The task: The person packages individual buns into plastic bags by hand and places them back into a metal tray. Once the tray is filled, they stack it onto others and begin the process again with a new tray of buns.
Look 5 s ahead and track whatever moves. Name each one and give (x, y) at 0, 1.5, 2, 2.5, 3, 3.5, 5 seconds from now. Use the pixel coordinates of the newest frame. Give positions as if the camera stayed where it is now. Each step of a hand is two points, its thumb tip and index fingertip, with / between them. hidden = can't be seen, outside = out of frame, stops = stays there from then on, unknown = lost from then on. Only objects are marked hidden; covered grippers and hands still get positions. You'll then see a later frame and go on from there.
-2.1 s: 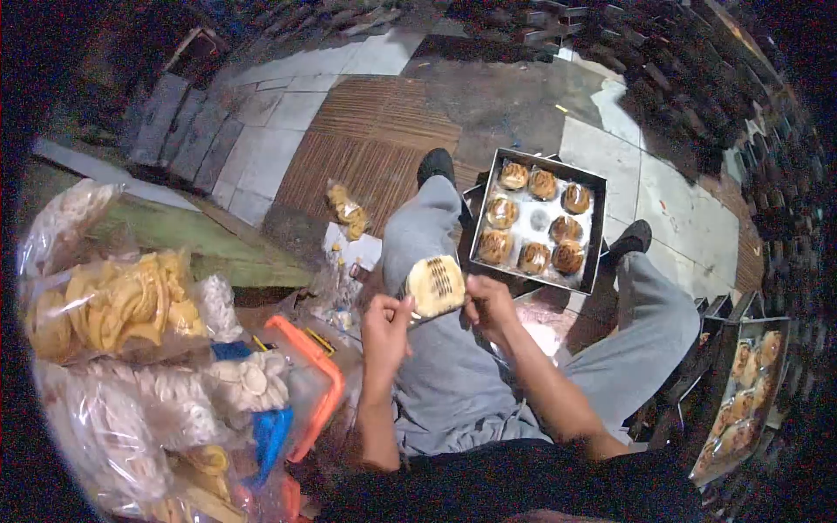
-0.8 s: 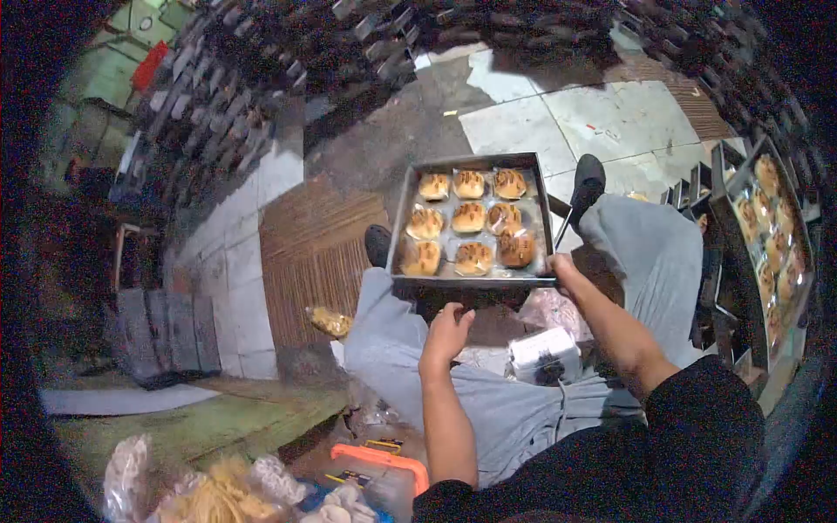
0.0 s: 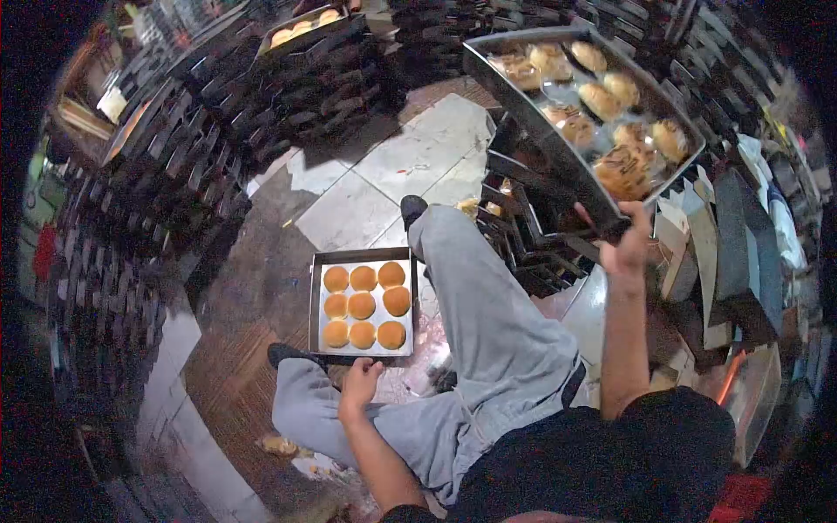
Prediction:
bun in printed wrapper: (599, 99) (588, 128) (588, 128) (588, 128) (588, 128) hidden hidden
round golden bun: (391, 335) (391, 335) (391, 335) (391, 335) (391, 335) (391, 335) (320, 345)
clear printed plastic bag: hidden hidden hidden (395, 363) (362, 365) (262, 375) (295, 353)
left hand: (380, 365)/(369, 363) (425, 358)/(406, 348) (373, 371)/(373, 367) (397, 368)/(393, 369) (377, 381)/(374, 354) (248, 375)/(251, 366) (280, 385)/(284, 355)
right hand: (624, 203)/(619, 186) (544, 234)/(562, 213) (431, 374)/(424, 369) (413, 349)/(398, 341) (406, 402)/(374, 371) (335, 398)/(308, 382) (337, 378)/(297, 368)

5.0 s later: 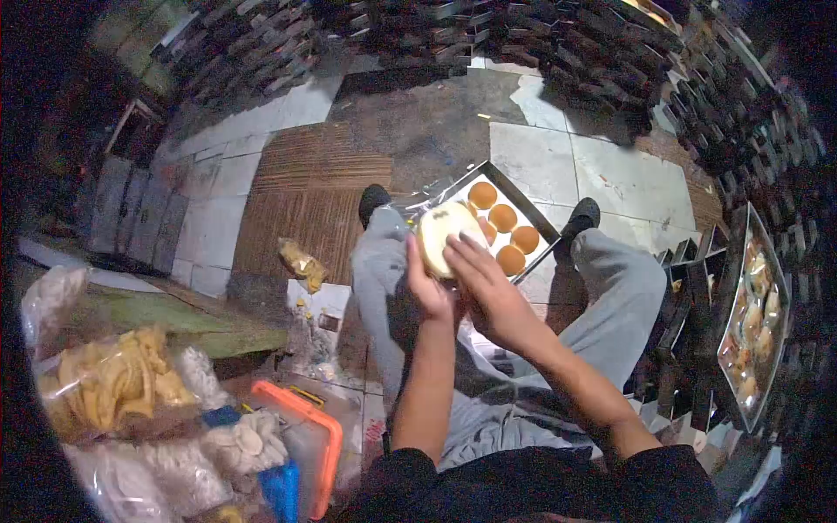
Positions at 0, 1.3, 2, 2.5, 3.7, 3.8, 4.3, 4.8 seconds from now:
round golden bun: (449, 238) (426, 299) (427, 302) (402, 316) (481, 275) stops
clear printed plastic bag: (442, 229) (426, 298) (428, 303) (402, 316) (481, 275) stops
clear printed plastic bag: hidden hidden hidden hidden hidden (496, 335) (474, 277) (373, 188)
left hand: (399, 240)/(429, 219) (395, 312)/(389, 307) (357, 282)/(354, 289) (384, 335)/(381, 337) (487, 358)/(479, 342) (496, 352)/(488, 325) (474, 306)/(493, 284) (388, 183)/(368, 182)
right hand: (468, 293)/(451, 250) (437, 292)/(438, 287) (441, 247)/(444, 252) (430, 297)/(424, 312) (503, 366)/(500, 351) (513, 351)/(510, 336) (491, 341)/(485, 293) (429, 269)/(428, 236)

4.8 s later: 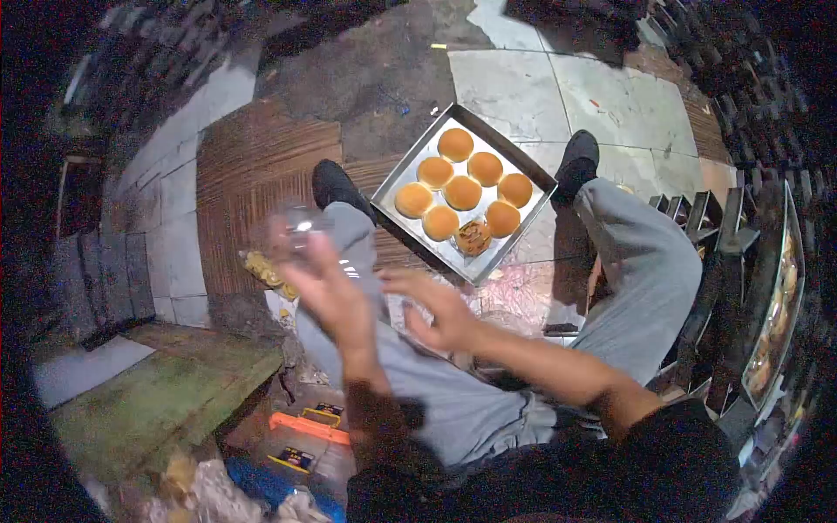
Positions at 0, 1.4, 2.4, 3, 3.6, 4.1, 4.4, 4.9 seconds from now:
round golden bun: (439, 222) (446, 332) (414, 264) (392, 355) (428, 351) (388, 328) (432, 325) (448, 228)
clear printed plastic bag: (301, 242) (345, 238) (414, 241) (391, 326) (433, 338) (389, 322) (431, 322) (448, 228)
left hand: (318, 235)/(294, 226) (303, 264)/(329, 237) (377, 306)/(407, 266) (357, 420)/(351, 414) (367, 418)/(354, 416) (364, 405)/(363, 410) (410, 400)/(393, 375) (489, 374)/(487, 366)
right hand: (411, 313)/(398, 269) (476, 351)/(461, 309) (508, 459)/(503, 449) (430, 415)/(426, 408) (463, 374)/(464, 370) (423, 337)/(429, 345) (463, 303)/(426, 315) (473, 233)/(484, 213)

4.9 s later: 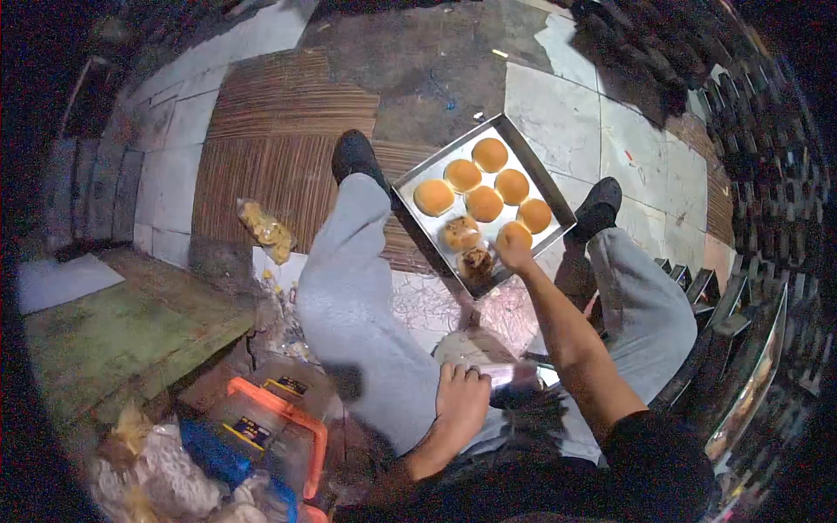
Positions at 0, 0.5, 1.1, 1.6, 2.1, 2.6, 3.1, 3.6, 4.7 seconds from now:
round golden bun: (433, 196) (433, 196) (433, 196) (433, 196) (461, 176) (505, 346) (449, 293) (485, 261) (395, 350)
clear printed plastic bag: hidden hidden (488, 300) (331, 227) (360, 243) (366, 209) (434, 236) (486, 237) (395, 318)
left hand: (482, 392)/(481, 384) (487, 398)/(486, 380) (533, 420)/(562, 391) (298, 220)/(309, 205) (338, 199)/(363, 199) (331, 266)/(372, 239) (383, 304)/(427, 272) (423, 301)/(458, 263) (363, 432)/(360, 427)
right hand: (487, 246)/(501, 230) (504, 415)/(506, 404) (507, 409)/(520, 360) (434, 260)/(435, 240) (448, 216)/(447, 205) (545, 409)/(507, 347) (475, 405)/(459, 389) (455, 407)/(461, 397) (431, 422)/(425, 412)

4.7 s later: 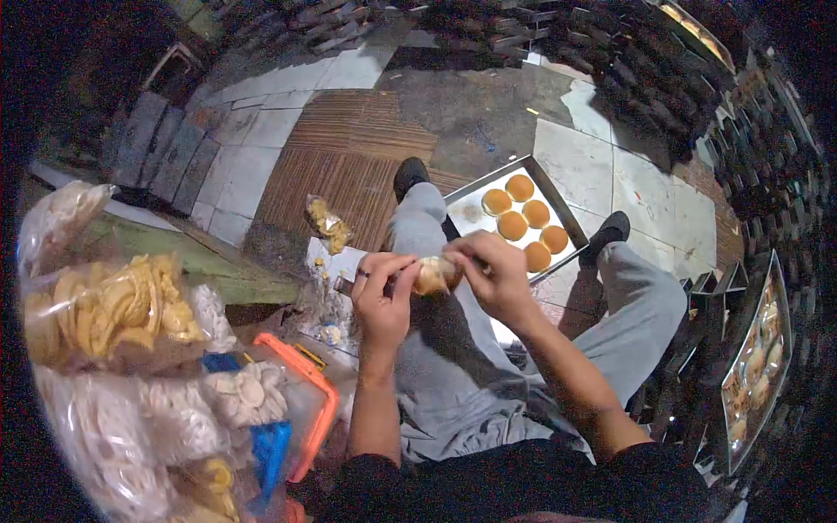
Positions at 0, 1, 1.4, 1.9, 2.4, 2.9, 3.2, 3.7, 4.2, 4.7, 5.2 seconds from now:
round golden bun: (433, 275) (440, 281) (424, 281) (473, 273) (474, 227) stops
clear printed plastic bag: (433, 275) (439, 280) (423, 281) (472, 274) (474, 227) stops
clear printed plastic bag: hidden hidden hidden hidden hidden hidden (523, 328) (527, 281) (456, 179) (431, 180) (456, 171)
left hand: (410, 265)/(409, 258) (406, 284)/(399, 287) (402, 290)/(391, 299) (451, 271)/(460, 245) (375, 346)/(369, 330) (465, 278)/(466, 266) (517, 333)/(514, 319) (528, 301)/(546, 288) (457, 171)/(457, 171) (425, 167)/(439, 167) (449, 165)/(459, 164)
right hand: (460, 263)/(457, 250) (491, 265)/(492, 266) (471, 267)/(472, 280) (495, 231)/(489, 226) (498, 217)/(505, 213) (511, 339)/(517, 317) (545, 337)/(542, 323) (531, 340)/(535, 295) (493, 259)/(495, 227) (542, 245)/(540, 255) (542, 254)/(536, 259)

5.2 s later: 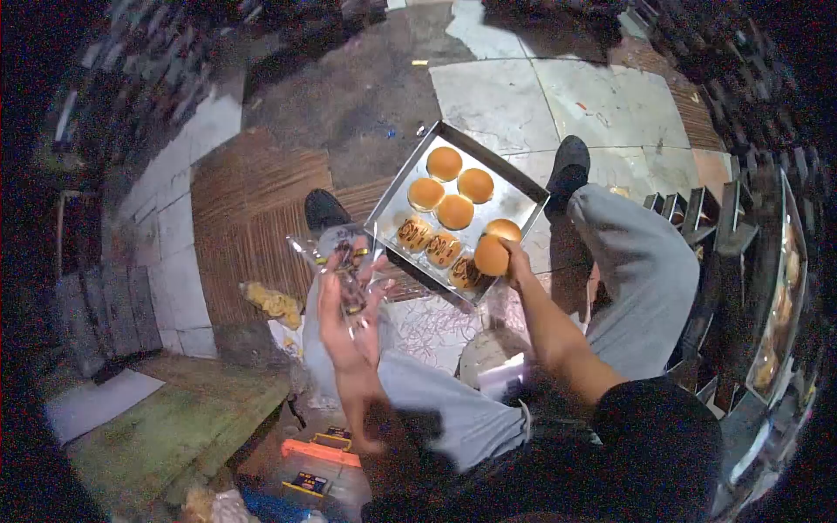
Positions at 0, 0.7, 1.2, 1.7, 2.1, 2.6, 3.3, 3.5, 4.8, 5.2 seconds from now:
round golden bun: (492, 255) (491, 262) (486, 262) (496, 287) (501, 320) (474, 339) (425, 366) (419, 354) (434, 325) (388, 367)
round golden bun: (504, 233) (494, 236) (496, 227) (490, 251) stops
clear printed plastic bag: (343, 272) (372, 275) (384, 255) (388, 262) (375, 274) (361, 291) (385, 352) (380, 332) (434, 327) (388, 370)
left hand: (327, 278)/(342, 250) (358, 274)/(370, 253) (374, 264)/(383, 239) (370, 264)/(382, 240) (360, 277)/(371, 248) (333, 287)/(346, 258) (358, 348)/(393, 302) (360, 333)/(389, 293) (384, 352)/(417, 299) (339, 404)/(355, 341)
right hand: (502, 239)/(497, 242) (501, 241)/(490, 240) (498, 241)/(489, 239) (494, 268)/(491, 270) (487, 308)/(489, 307) (504, 358)/(491, 303) (484, 393)/(436, 388) (473, 388)/(423, 374) (471, 441)/(472, 427) (486, 477)/(485, 468)

